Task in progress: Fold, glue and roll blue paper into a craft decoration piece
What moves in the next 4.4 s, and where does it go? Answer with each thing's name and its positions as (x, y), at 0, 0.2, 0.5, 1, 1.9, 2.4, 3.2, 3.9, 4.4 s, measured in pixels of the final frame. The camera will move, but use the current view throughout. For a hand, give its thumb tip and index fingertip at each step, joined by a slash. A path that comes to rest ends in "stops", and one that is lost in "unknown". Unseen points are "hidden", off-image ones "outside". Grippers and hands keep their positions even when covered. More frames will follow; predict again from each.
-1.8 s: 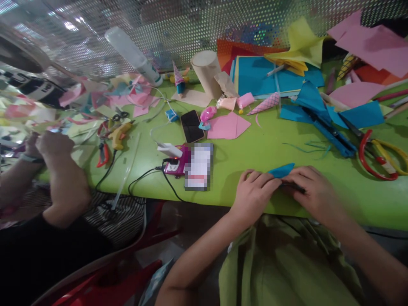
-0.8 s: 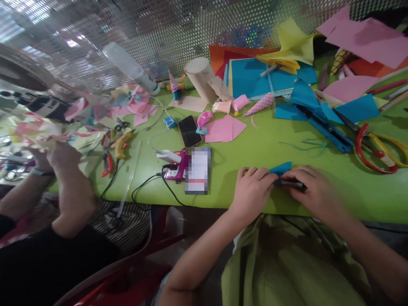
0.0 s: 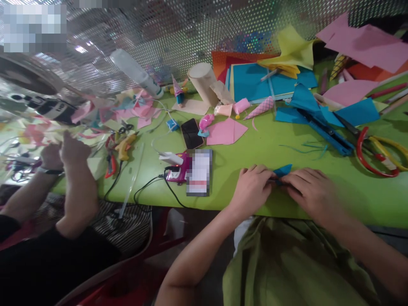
white pen with dark tip: (290, 185) (289, 183) (288, 181) (288, 181) (287, 177) (291, 178) (299, 175) (298, 172) (298, 168)
left hand: (270, 181)/(275, 180) (271, 181)/(275, 178) (272, 181)/(275, 179) (271, 178)/(275, 177) (272, 177)/(276, 176) (272, 174)/(274, 173) (276, 173)/(277, 172) (277, 170)/(276, 169) (276, 168)/(277, 164)
right hand: (286, 184)/(280, 184) (286, 182)/(280, 182) (285, 179)/(280, 180) (289, 181)/(280, 179) (286, 177)/(280, 177) (289, 178)/(281, 172) (292, 174)/(287, 170) (293, 171)/(287, 170) (291, 167)/(286, 163)

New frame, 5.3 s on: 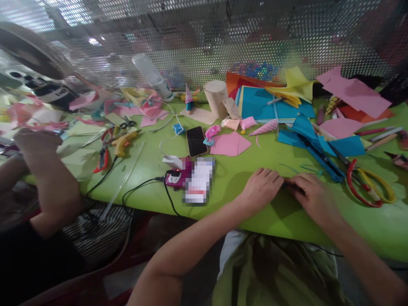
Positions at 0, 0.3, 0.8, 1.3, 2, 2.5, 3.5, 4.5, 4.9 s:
small folded blue paper: (284, 183) (284, 183) hidden hidden (290, 172) (288, 174) (285, 175) (282, 180) (283, 176)
white pen with dark tip: (293, 185) (296, 187) (295, 183) (299, 170) (303, 170) (302, 172) (301, 172) (293, 178) (296, 172)
left hand: (279, 185)/(277, 184) (278, 185)/(277, 183) (279, 184)/(278, 181) (285, 176)/(280, 174) (291, 172)/(283, 181) (293, 179)/(291, 175) (289, 181)/(284, 178) (284, 183)/(280, 178) (291, 180)/(288, 176)
right hand: (289, 186)/(283, 185) (293, 185)/(284, 181) (290, 183)/(286, 183) (288, 171)/(287, 175) (296, 174)/(290, 168) (295, 171)/(293, 171) (295, 173)/(290, 173) (292, 170)/(299, 184) (296, 174)/(287, 168)

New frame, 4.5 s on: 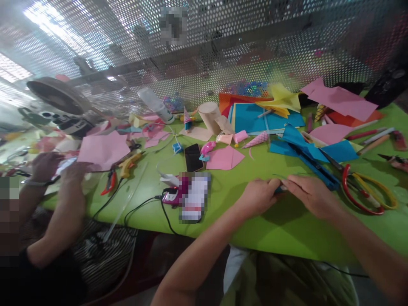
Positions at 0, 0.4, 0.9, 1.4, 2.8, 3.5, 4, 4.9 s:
small folded blue paper: (278, 190) (276, 186) (278, 187) (277, 187) (271, 183) (277, 187) (279, 185) (273, 187)
white pen with dark tip: (286, 188) (287, 182) (287, 182) (286, 182) (280, 176) (287, 184) (287, 181) (284, 184)
left hand: (279, 193)/(276, 189) (284, 190)/(282, 187) (280, 191)/(275, 185) (278, 191)/(273, 186) (274, 186)/(274, 186) (284, 191)/(280, 187) (285, 188)/(276, 184) (285, 191)/(285, 187)
right hand: (282, 180)/(292, 194) (287, 184)/(279, 179) (285, 185)/(281, 182) (284, 185)/(284, 188) (285, 182)/(277, 173) (283, 184)/(281, 184) (283, 180)/(286, 182) (285, 185)/(277, 180)

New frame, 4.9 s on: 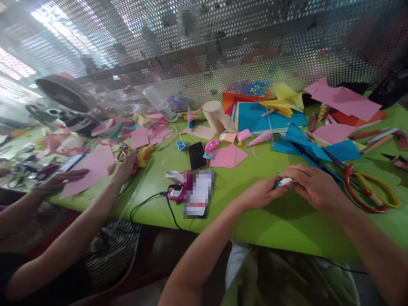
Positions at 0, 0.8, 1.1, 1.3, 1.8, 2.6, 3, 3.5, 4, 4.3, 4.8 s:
left hand: (289, 188)/(288, 184) (284, 187)/(277, 185) (284, 184)/(279, 185) (285, 186)/(278, 185) (283, 190)/(286, 187) (279, 190)/(277, 185) (280, 187)/(277, 184) (279, 186)/(276, 185) (281, 194)/(285, 190) (280, 197)/(283, 191) (282, 194)/(279, 189)
right hand: (288, 183)/(281, 178) (287, 179)/(294, 188) (288, 175)/(298, 188) (287, 176)/(298, 190) (288, 183)/(278, 177) (283, 184)/(287, 187) (285, 178)/(295, 190) (287, 175)/(293, 191) (285, 186)/(279, 180) (283, 185)/(281, 182) (281, 185)/(287, 189)

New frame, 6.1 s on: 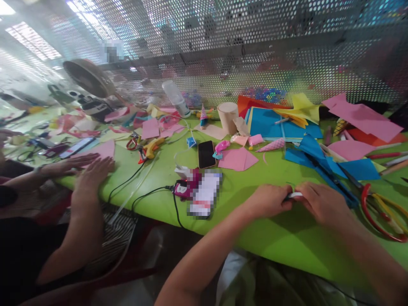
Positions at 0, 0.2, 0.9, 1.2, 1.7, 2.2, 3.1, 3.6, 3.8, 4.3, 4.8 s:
small folded blue paper: (288, 196) (287, 196) (283, 194) (284, 196) hidden hidden hidden (276, 182) (282, 185) (291, 186) (296, 188)
white pen with dark tip: (298, 195) (295, 195) (296, 190) (295, 194) (293, 198) (301, 195) (315, 188) (306, 222) stops
left hand: (292, 202)/(287, 196) (291, 199)/(286, 194) (292, 200)/(292, 198) (290, 203)/(289, 200) (283, 198)/(280, 195) (286, 197)/(282, 194) (282, 171)/(274, 185) (274, 162)/(278, 179) (276, 164)/(285, 179) (307, 198)/(295, 178) (304, 198)/(293, 180)
right hand: (294, 196)/(294, 195) (295, 193)/(303, 202) (300, 193)/(291, 184) (297, 195)/(291, 189) (290, 198)/(297, 204) (294, 189)/(308, 205) (321, 181)/(327, 169) (296, 193)/(297, 185) (288, 195)/(289, 185) (303, 189)/(300, 186) (305, 188)/(302, 185)

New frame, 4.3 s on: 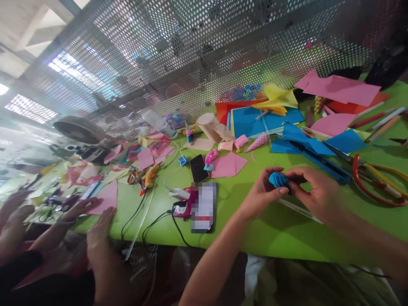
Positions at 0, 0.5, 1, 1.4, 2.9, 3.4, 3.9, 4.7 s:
left hand: (291, 190)/(281, 171) (289, 191)/(280, 173) (283, 182)/(273, 180) (281, 180)/(271, 178) (281, 182)/(272, 180) (280, 179)/(270, 178) (283, 181)/(275, 180) (278, 176)/(270, 178)
right hand: (290, 181)/(287, 178) (292, 179)/(288, 176) (289, 179)/(287, 178) (288, 181)/(285, 181) (288, 178)/(288, 180) (288, 182)/(284, 169) (287, 181)/(283, 174) (292, 181)/(288, 178)

